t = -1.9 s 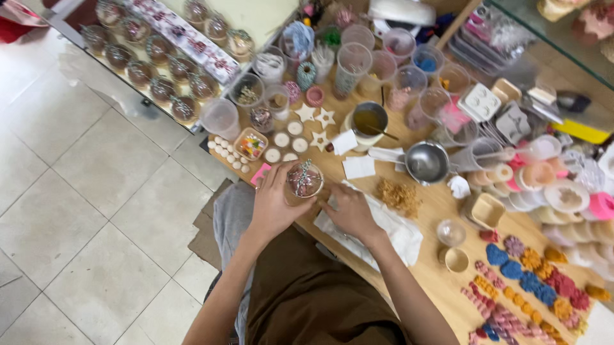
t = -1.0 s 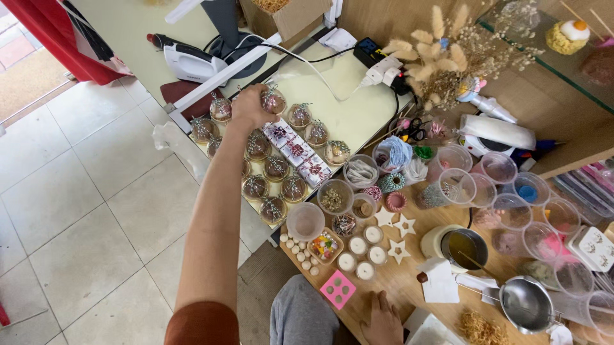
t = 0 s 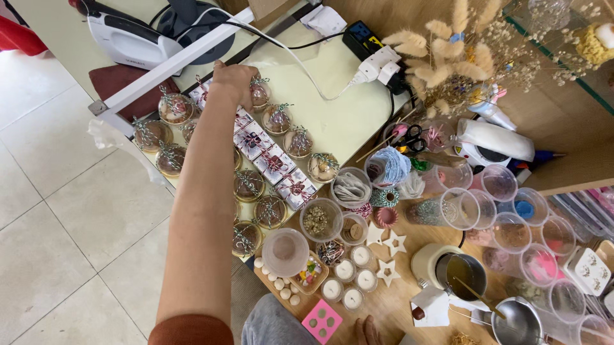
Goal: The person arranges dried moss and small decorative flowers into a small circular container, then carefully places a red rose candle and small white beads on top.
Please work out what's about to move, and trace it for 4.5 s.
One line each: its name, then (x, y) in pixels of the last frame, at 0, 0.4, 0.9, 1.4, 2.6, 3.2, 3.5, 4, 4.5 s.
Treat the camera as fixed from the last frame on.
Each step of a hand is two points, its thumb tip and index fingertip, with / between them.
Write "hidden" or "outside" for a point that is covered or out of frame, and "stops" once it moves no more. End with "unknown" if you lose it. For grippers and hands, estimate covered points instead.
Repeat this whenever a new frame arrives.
clear domed candle package with twine bow: (257, 94) (273, 92) (273, 92) (273, 92) hidden hidden hidden hidden hidden
left hand: (247, 113)/(251, 82) (247, 101)/(258, 51) outside/(367, 343) outside outside outside outside outside outside

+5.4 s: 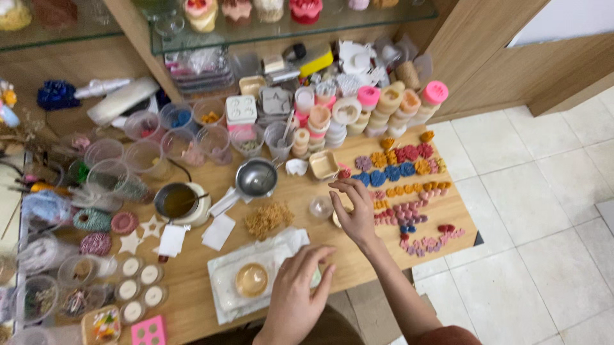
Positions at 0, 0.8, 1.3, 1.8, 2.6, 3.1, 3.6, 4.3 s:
small round gold container: (251, 280) (251, 280) (251, 280) (247, 276) (241, 271) (235, 278) (236, 282) (240, 271)
white cotton pad: hidden hidden hidden (341, 114) (246, 264) (234, 277) (238, 280) (246, 269)
left hand: (329, 272)/(327, 255) (329, 235)/(330, 225) (328, 225)/(327, 209) (268, 272)/(231, 260) (242, 291)/(209, 274) (237, 298)/(206, 281) (247, 299)/(209, 281) (236, 307)/(186, 297)
right hand: (332, 194)/(332, 185) (357, 62)/(354, 52) (363, 51)/(361, 41) (338, 105)/(346, 92) (233, 287)/(237, 267) (229, 311)/(221, 294) (238, 312)/(228, 288) (270, 213)/(271, 195)

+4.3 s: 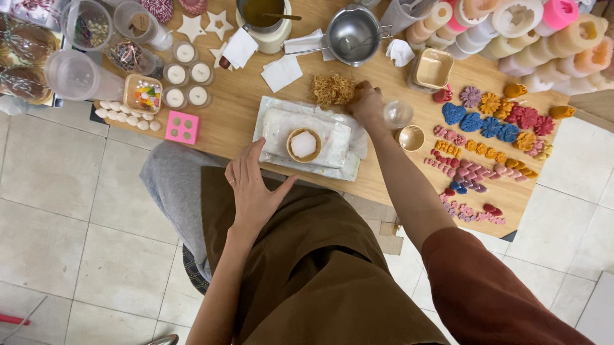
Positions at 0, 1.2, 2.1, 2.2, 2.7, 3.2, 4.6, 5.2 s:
clump of golden dried moss: (347, 93) (365, 86) (375, 86) (403, 77) (455, 81) (344, 112) hidden hidden
left hand: (295, 178)/(260, 141) (341, 114)/(348, 71) (362, 91)/(359, 80) (352, 87)/(352, 80) (327, 83)/(341, 67) (331, 85)/(365, 87) (314, 155)/(348, 142) (327, 167)/(347, 157)
right hand: (346, 108)/(359, 90) (370, 86)/(371, 82) (376, 86)/(374, 79) (395, 78)/(394, 69) (455, 81)/(455, 73) (342, 132)/(351, 97) (308, 190)/(305, 153) (317, 167)/(311, 129)

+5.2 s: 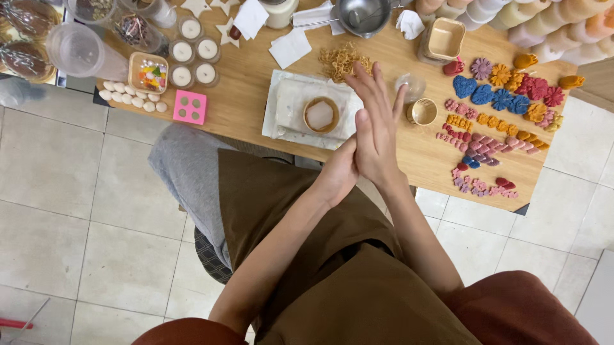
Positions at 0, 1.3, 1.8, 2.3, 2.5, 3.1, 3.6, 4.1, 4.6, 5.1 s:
left hand: (357, 130)/(374, 122) (325, 115)/(322, 113) (325, 113)/(322, 105) (322, 112)/(313, 103) (317, 110)/(308, 101) (311, 126)/(310, 117) (325, 141)/(320, 126) (318, 135)/(311, 119) (317, 123)/(315, 103) (321, 125)/(318, 106)
right hand: (362, 118)/(347, 84) (340, 119)/(338, 112) (338, 114)/(336, 106) (342, 114)/(341, 107) (340, 114)/(340, 108) (330, 118)/(334, 99) (336, 118)/(337, 106) (339, 120)/(335, 112) (330, 114)/(329, 108) (334, 132)/(335, 122)

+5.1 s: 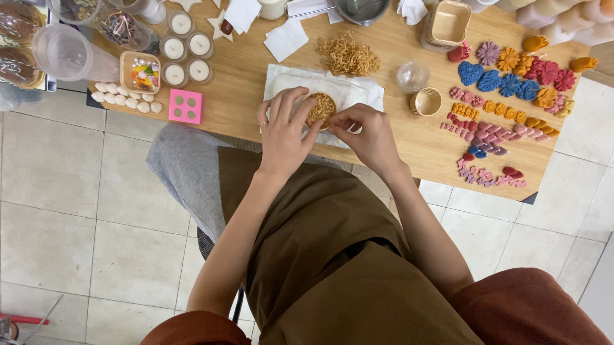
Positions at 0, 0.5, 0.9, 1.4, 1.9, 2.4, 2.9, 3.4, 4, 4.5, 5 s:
small tuft of golden dried moss: hidden hidden hidden hidden hidden hidden hidden (398, 50) (341, 53) (404, 35) (346, 80)
left hand: (318, 122)/(315, 102) (317, 128)/(319, 115) (312, 129)/(319, 115) (311, 120)/(313, 108) (310, 123)/(313, 117) (299, 118)/(293, 100) (309, 104)/(307, 87) (312, 97)/(308, 77) (299, 108)/(295, 87) (396, 66)/(394, 32) (338, 96)/(338, 89)
right hand: (332, 129)/(333, 119) (329, 114)/(328, 108) (327, 113)/(325, 102) (329, 119)/(322, 103) (329, 123)/(319, 105) (372, 58)/(380, 34) (368, 73)/(377, 39) (404, 56)/(404, 27) (338, 59)/(338, 51) (415, 25)/(397, 22) (358, 75)/(350, 64)

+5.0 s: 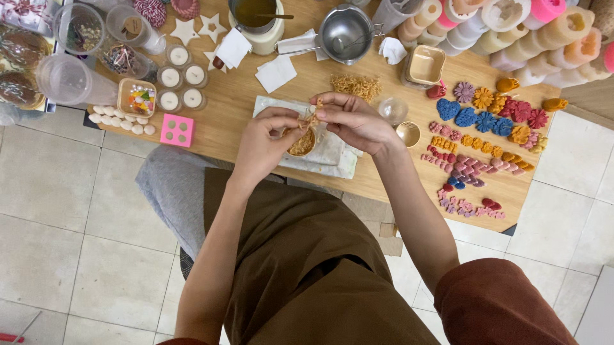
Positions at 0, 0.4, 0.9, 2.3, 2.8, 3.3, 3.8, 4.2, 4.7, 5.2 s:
small round gold container: (300, 140) (300, 140) (293, 137) (294, 137) (296, 138) (298, 135) (303, 132) (305, 132) (293, 126) (291, 136)
clump of golden dried moss: (300, 142) (300, 142) (292, 136) (294, 135) (298, 137) (298, 132) (303, 128) (300, 135) (300, 135) (293, 136)
small tuft of golden dried moss: (310, 117) (289, 133) (288, 136) hidden hidden hidden hidden hidden hidden hidden
left hand: (301, 131)/(303, 125) (279, 146)/(281, 139) (289, 160)/(280, 149) (286, 149)/(291, 144) (289, 148)/(291, 144) (295, 148)/(298, 142) (300, 146)/(304, 130) (300, 142)/(306, 129) (271, 140)/(272, 120) (300, 159)/(300, 139)
right hand: (321, 113)/(315, 103) (293, 132)/(294, 120) (296, 142)/(304, 137) (303, 148)/(298, 142) (315, 153)/(310, 135) (309, 144)/(309, 136) (314, 146)/(313, 141) (324, 92)/(319, 86) (306, 81)/(309, 79) (307, 139)/(305, 131)

